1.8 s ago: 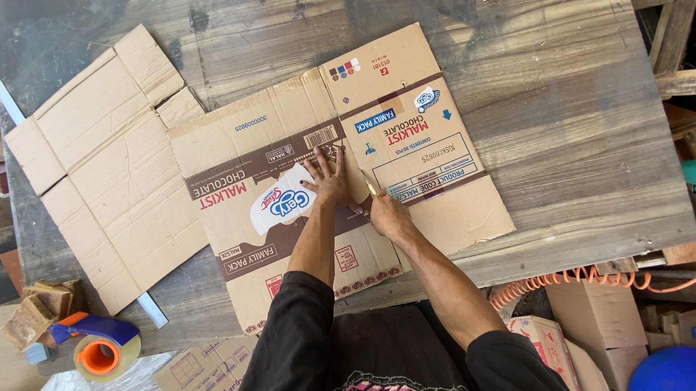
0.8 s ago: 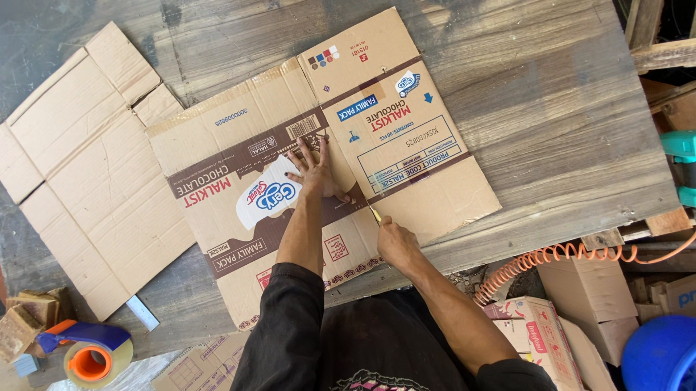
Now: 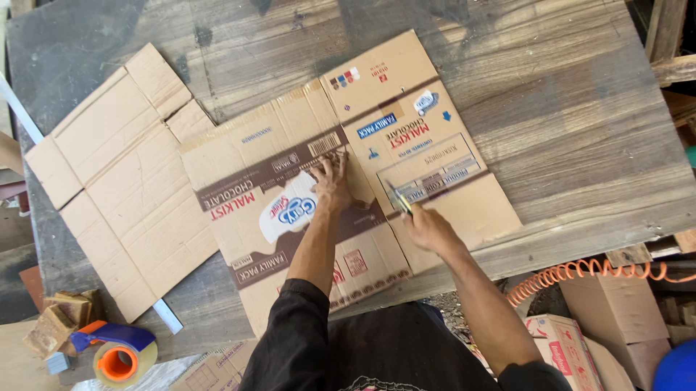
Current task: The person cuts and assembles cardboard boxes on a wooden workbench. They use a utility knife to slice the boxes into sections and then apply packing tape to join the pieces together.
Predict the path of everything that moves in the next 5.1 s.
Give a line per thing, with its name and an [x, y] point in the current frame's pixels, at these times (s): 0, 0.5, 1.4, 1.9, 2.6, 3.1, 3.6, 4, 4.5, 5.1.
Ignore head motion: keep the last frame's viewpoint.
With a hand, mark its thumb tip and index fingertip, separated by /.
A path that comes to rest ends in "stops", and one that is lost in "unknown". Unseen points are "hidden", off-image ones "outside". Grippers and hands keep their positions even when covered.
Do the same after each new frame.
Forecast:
flattened Malkist chocolate cardboard box: [348, 185] [360, 200] [356, 203] [354, 205] [350, 204] [350, 203] [349, 201] [347, 198] [346, 193] [339, 179]
yellow utility knife: [401, 200] [382, 164] [368, 148] [370, 161] [360, 160] [359, 158] [365, 170] [368, 179] [369, 181] [371, 190]
left hand: [342, 199]/[343, 157] [346, 181]/[341, 133] [348, 134]/[327, 105] [354, 146]/[337, 149] [341, 139]/[344, 136] [344, 136]/[346, 136] [344, 134]/[345, 137] [348, 148]/[346, 146] [357, 168]/[346, 153] [341, 148]/[332, 134]
right hand: [402, 224]/[410, 229] [383, 176]/[385, 183] [369, 164]/[373, 171] [372, 172]/[374, 177] [366, 176]/[370, 176] [369, 171]/[370, 173] [375, 187]/[377, 188] [379, 198]/[381, 196] [380, 202]/[382, 201] [383, 209]/[383, 208]

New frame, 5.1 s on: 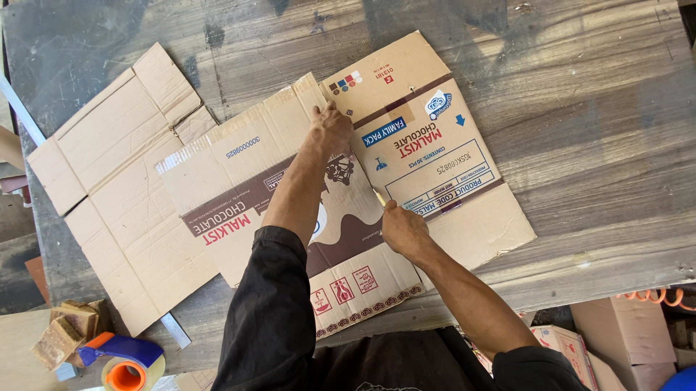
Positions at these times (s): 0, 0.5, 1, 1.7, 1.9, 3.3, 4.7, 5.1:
flattened Malkist chocolate cardboard box: [348, 185] [343, 179] [337, 174] [341, 180] [340, 178] [348, 151] [368, 162] [379, 141]
yellow utility knife: [381, 199] [388, 209] [395, 224] [395, 227] [395, 226] [416, 213] [297, 252] [335, 217]
left hand: [352, 153]/[343, 137] [346, 147]/[340, 131] [341, 143]/[333, 125] [367, 209]/[355, 175] [364, 183]/[360, 178] [379, 181]/[367, 141] [178, 263]/[170, 251] [253, 223]/[216, 212]
right hand: [392, 220]/[392, 217] [399, 229]/[399, 224] [409, 245]/[408, 244] [411, 249]/[408, 247] [409, 246]/[407, 243] [399, 237]/[397, 214] [292, 309]/[313, 260] [323, 257]/[343, 223]

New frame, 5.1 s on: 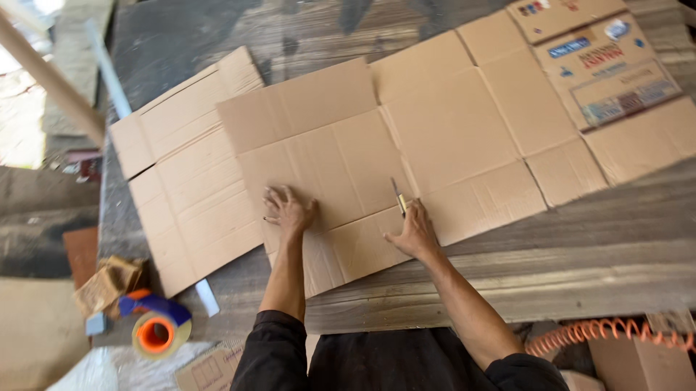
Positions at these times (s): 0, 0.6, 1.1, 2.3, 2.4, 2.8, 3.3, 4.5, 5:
flattened Malkist chocolate cardboard box: [451, 136] [436, 147] [453, 151] [554, 155] [552, 154] [548, 169] [546, 168] [592, 115] [685, 135]
yellow utility knife: [400, 201] [460, 206] [615, 216] outside outside outside outside [659, 273] [653, 260]
left hand: [316, 201]/[284, 186] [458, 200]/[442, 174] [541, 207]/[530, 185] outside [688, 268]/[695, 238] [648, 263]/[634, 228] [634, 279]/[596, 236] [589, 234]/[548, 214] [618, 273]/[583, 227]
right hand: [384, 237]/[406, 208] [449, 235]/[458, 222] [582, 239]/[630, 218] outside outside [674, 264]/outside [693, 265]/outside [656, 294]/[670, 286] [637, 279]/[655, 264]

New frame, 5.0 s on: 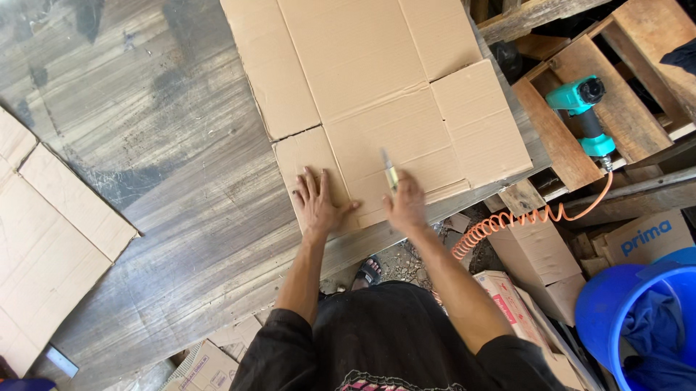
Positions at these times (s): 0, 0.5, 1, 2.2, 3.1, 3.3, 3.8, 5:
flattened Malkist chocolate cardboard box: [353, 49] [311, 74] [299, 79] [128, 118] [110, 119] [107, 120] [65, 134] [80, 128]
yellow utility knife: [391, 175] [367, 172] [357, 180] [183, 201] [155, 201] [152, 202] [138, 209] [128, 203]
strip of brown packing tape: hidden hidden hidden hidden hidden hidden [99, 231] [118, 231]
left hand: [357, 201]/[321, 168] [323, 205]/[305, 184] [348, 199]/[344, 189] [191, 230]/[171, 223] [171, 226]/[169, 228] [168, 225]/[169, 229] [88, 231]/[89, 236] [121, 229]/[121, 234]
right hand: [384, 198]/[394, 179] [364, 200]/[374, 179] [361, 197]/[361, 184] [187, 222]/[190, 218] [156, 216]/[167, 213] [151, 218]/[165, 214] [126, 231]/[159, 215] [119, 229]/[150, 213]

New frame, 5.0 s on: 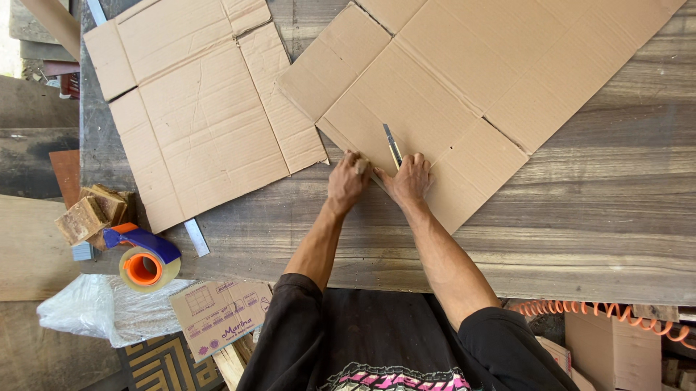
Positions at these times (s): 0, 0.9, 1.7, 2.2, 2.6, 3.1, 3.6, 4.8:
flattened Malkist chocolate cardboard box: [473, 71] [492, 78] [494, 79] [493, 86] [496, 85] [497, 83] [489, 99] [489, 99]
yellow utility knife: [394, 149] [405, 145] [398, 146] [382, 138] [385, 142] [384, 143] [366, 147] [521, 162]
strip of brown packing tape: [364, 168] [341, 168] [331, 160] [327, 150] [329, 165] [287, 144] [343, 170] hidden
left hand: [371, 169]/[363, 173] [346, 164]/[356, 172] [355, 167]/[352, 180] [362, 165]/[356, 173] [365, 174]/[359, 169] [324, 149]/[333, 150] [330, 215]/[328, 212] [382, 202]/[372, 201]
right hand: [375, 170]/[403, 167] [382, 180]/[413, 163] [377, 177]/[407, 163] [368, 173]/[394, 153] [369, 172]/[397, 157] [368, 176]/[397, 158] [336, 153]/[350, 148] [515, 173]/[525, 175]

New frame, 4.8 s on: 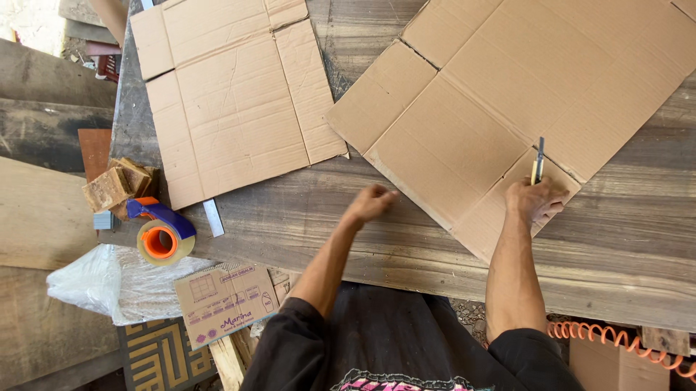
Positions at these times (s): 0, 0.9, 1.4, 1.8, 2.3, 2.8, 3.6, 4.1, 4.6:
flattened Malkist chocolate cardboard box: [538, 92] [495, 55] [494, 50] [486, 53] [482, 52] [482, 52] [482, 52] [482, 52] [440, 54]
yellow utility knife: [537, 167] [447, 176] [430, 182] [422, 183] [359, 173] [357, 173] [355, 171] [358, 168] [302, 138]
small plain cardboard sheet: [234, 87] [234, 87] [234, 87] [234, 87] [212, 82] [160, 80] [40, 112] [158, 83] [155, 90]
left hand: [398, 191]/[387, 192] [377, 171]/[346, 169] [359, 170]/[348, 171] [355, 166]/[345, 171] [253, 151]/[249, 179] [235, 145]/[229, 140] [132, 175]/[120, 175] [167, 149]/[158, 150] [251, 160]/[246, 165]
right hand: [531, 178]/[540, 181] [442, 186]/[452, 180] [427, 190]/[433, 184] [419, 191]/[427, 184] [358, 182]/[364, 173] [356, 181]/[363, 173] [346, 176]/[348, 178] [349, 171]/[349, 173] [294, 139]/[294, 142]

